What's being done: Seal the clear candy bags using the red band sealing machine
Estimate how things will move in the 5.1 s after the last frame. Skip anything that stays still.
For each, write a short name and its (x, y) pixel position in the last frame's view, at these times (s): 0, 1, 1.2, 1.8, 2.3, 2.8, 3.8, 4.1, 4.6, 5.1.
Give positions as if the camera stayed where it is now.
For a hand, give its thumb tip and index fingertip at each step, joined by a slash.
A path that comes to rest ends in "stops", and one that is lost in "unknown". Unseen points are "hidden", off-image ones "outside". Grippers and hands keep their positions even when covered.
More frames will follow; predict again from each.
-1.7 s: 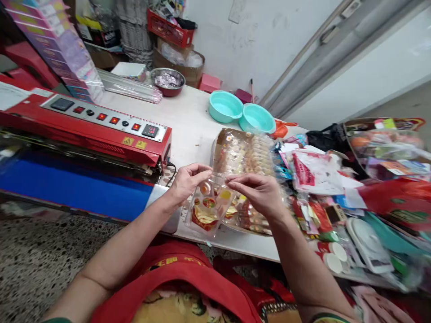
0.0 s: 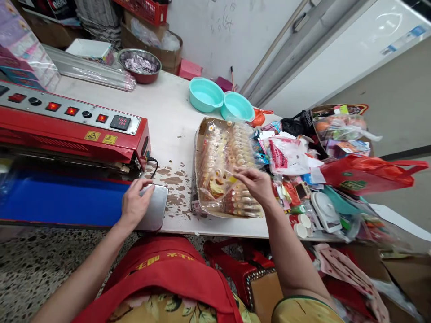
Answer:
clear candy bag with fries design: (221, 185) (132, 218) (129, 217) (111, 205) (69, 194) outside outside hidden hidden hidden
clear candy bag with fries design: hidden (211, 188) (211, 188) (211, 188) (211, 188) (217, 185) (141, 214) (133, 215) (110, 201) (22, 197)
clear candy bag with fries design: hidden hidden hidden hidden hidden hidden (195, 186) (195, 186) (195, 186) (209, 186)
left hand: (153, 186)/(153, 181) (142, 177)/(140, 177) (138, 175)/(136, 177) (122, 175)/(118, 175) (75, 174)/(54, 170) (172, 189)/(168, 181) (142, 176)/(142, 176) (135, 172)/(133, 178) (109, 176)/(100, 175) (114, 177)/(98, 172)
right hand: (235, 174)/(235, 177) (156, 184)/(160, 183) (153, 182)/(156, 182) (138, 170)/(147, 167) (210, 175)/(219, 164) (233, 174)/(233, 175) (158, 181)/(162, 180) (148, 181)/(154, 179) (140, 163)/(148, 161) (205, 187)/(213, 183)

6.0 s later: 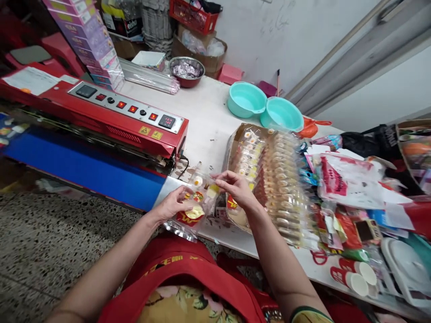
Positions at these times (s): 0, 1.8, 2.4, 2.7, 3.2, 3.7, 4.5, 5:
clear candy bag with fries design: (195, 205) (93, 165) (93, 165) (93, 165) hidden hidden hidden hidden
clear candy bag with fries design: (235, 199) hidden (212, 188) (176, 204) (153, 202) (145, 193) (138, 180) (105, 168)
left hand: (194, 208)/(192, 195) (168, 171)/(162, 165) (211, 189)/(207, 176) (189, 187)/(182, 175) (171, 171)/(170, 174) (164, 165)/(163, 168) (152, 167)/(147, 164) (139, 166)/(129, 159)

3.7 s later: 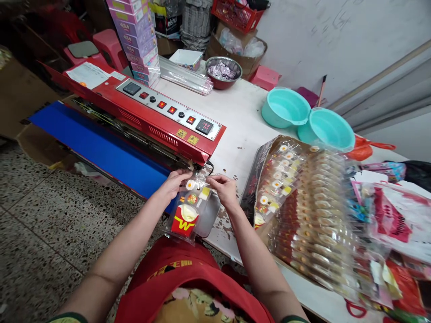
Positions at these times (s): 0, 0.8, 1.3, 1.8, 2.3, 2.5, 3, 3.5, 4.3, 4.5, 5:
clear candy bag with fries design: (189, 208) (186, 194) (150, 172) (51, 128) (51, 128) (51, 128) hidden hidden hidden hidden hidden
clear candy bag with fries design: (264, 210) (264, 210) (265, 212) (302, 208) (222, 224) (207, 225) (201, 220) (203, 218) (184, 197) (168, 189) (130, 162)
clear candy bag with fries design: hidden hidden hidden hidden (273, 195) (273, 195) (273, 195) (273, 195) (273, 195) (273, 195) (283, 192)
left hand: (195, 171)/(192, 173) (182, 171)/(176, 166) (170, 168)/(162, 160) (257, 207)/(245, 185) (221, 211)/(218, 197) (212, 186)/(209, 184) (209, 190)/(209, 183) (203, 184)/(199, 181) (188, 172)/(179, 168) (167, 165)/(158, 160) (192, 181)/(181, 169)
right hand: (207, 178)/(208, 179) (210, 167)/(212, 169) (261, 213)/(271, 213) (293, 216)/(297, 211) (242, 196)/(241, 197) (224, 194)/(224, 194) (215, 192)/(216, 191) (215, 186)/(217, 187) (204, 168)/(213, 168) (234, 169)/(243, 169) (266, 193)/(304, 195)

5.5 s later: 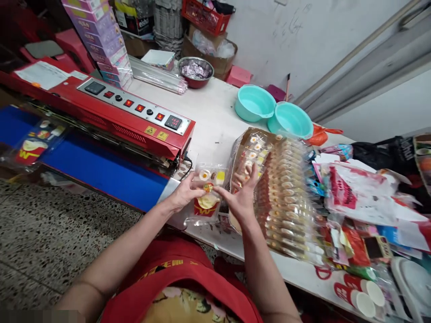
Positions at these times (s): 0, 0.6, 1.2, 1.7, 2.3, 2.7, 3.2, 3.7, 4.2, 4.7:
clear candy bag with fries design: (208, 193) (170, 209) (154, 192) (117, 176) (51, 147) (51, 147) (51, 147) hidden hidden hidden
clear candy bag with fries design: hidden (236, 181) (236, 181) (247, 177) (210, 188) (179, 206) (163, 212) (167, 210) (155, 192) (126, 172)
clear candy bag with fries design: hidden hidden hidden hidden hidden (238, 179) (238, 179) (238, 179) (238, 179) (248, 175)
left hand: (210, 193)/(206, 174) (177, 174)/(175, 176) (163, 170)/(159, 169) unknown
right hand: (213, 186)/(242, 163) (187, 180)/(191, 180) (177, 166)/(185, 166) (238, 181)/(263, 179) (208, 188)/(240, 162) (196, 180)/(199, 182) (184, 188)/(192, 188) (182, 180)/(187, 180) (177, 166)/(186, 167) (240, 175)/(263, 176)

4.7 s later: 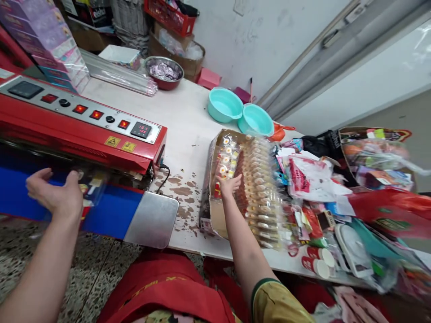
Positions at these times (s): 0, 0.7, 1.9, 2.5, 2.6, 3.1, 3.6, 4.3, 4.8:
clear candy bag with fries design: (82, 196) outside hidden hidden hidden hidden hidden hidden hidden
clear candy bag with fries design: (224, 177) (189, 204) (129, 217) (58, 201) (45, 198) (45, 198) (45, 198) hidden hidden
clear candy bag with fries design: hidden hidden (213, 190) (222, 179) (225, 175) (196, 201) (159, 230) (145, 232) (138, 226)
left hand: (81, 174)/(57, 169) (192, 201)/(185, 180) (137, 184)/(131, 183) (104, 180)/(79, 172) (126, 185)/(111, 176) (193, 201)/(188, 185) (163, 212)/(157, 194) (151, 185)/(152, 187) (143, 179)/(139, 184)
right hand: (217, 177)/(238, 175) (188, 201)/(219, 172) (149, 180)/(160, 177) (214, 187)/(236, 181) (215, 188)/(238, 179) (195, 199)/(225, 172) (177, 192)/(181, 192) (166, 191)/(170, 192) (158, 185)/(167, 183)

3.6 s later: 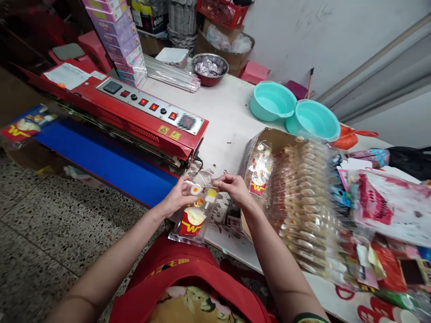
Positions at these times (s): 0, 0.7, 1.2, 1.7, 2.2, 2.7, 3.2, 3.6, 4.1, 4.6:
clear candy bag with fries design: (196, 212) (186, 209) (179, 203) (147, 179) (116, 156) (116, 156) (116, 156) hidden hidden hidden
clear candy bag with fries design: (259, 175) (259, 175) (259, 175) (259, 175) (269, 170) (227, 195) (196, 210) (184, 209) (162, 187) (125, 157)
left hand: (198, 198)/(193, 182) (191, 171)/(189, 174) (183, 166)/(178, 170) unknown
right hand: (214, 182)/(216, 184) (203, 180)/(205, 182) (195, 173)/(203, 174) (236, 161)/(245, 160) (255, 181)/(283, 179) (231, 190)/(261, 171) (209, 181)/(210, 182) (199, 178)/(203, 179) (208, 158)/(214, 158) (249, 169)/(270, 167)

